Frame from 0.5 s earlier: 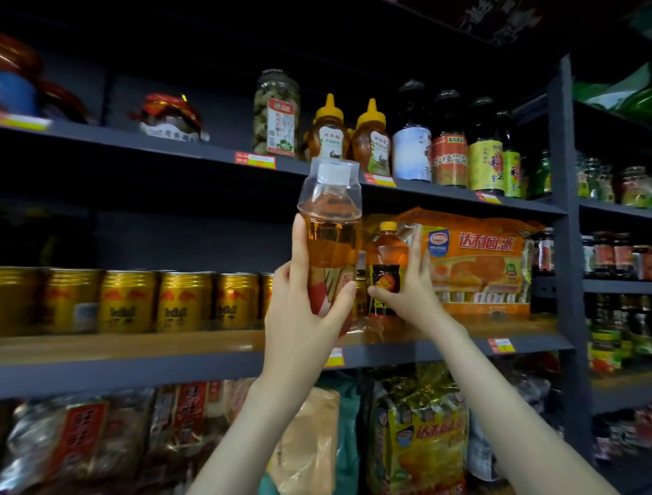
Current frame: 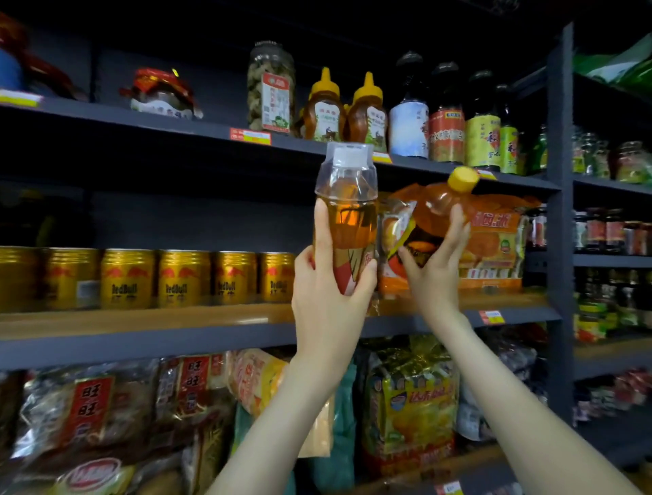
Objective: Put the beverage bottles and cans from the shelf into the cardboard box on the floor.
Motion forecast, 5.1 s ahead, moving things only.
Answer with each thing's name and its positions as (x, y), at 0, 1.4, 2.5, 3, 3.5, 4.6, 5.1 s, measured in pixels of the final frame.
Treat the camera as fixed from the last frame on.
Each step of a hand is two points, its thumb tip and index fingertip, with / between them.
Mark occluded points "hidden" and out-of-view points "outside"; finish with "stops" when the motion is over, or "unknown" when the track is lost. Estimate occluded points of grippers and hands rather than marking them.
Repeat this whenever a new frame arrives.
amber tea bottle with white cap: (346, 225) outside outside stops
iced tea bottle with yellow cap: (433, 219) outside outside stops
gold Red Bull can: hidden hidden hidden (349, 233) (341, 225) (404, 207) (559, 233)
gold Red Bull can: hidden hidden hidden (342, 274) (342, 274) (372, 252) (495, 285)
left hand: (373, 260)/(315, 207) outside outside (460, 332)/(440, 281) (332, 282)/(317, 236) (374, 273)/(362, 209) (510, 318)/(483, 247)
right hand: (402, 247)/(448, 205) outside outside (473, 331)/(490, 276) (325, 246)/(366, 199) (366, 222)/(405, 219) (508, 258)/(536, 252)

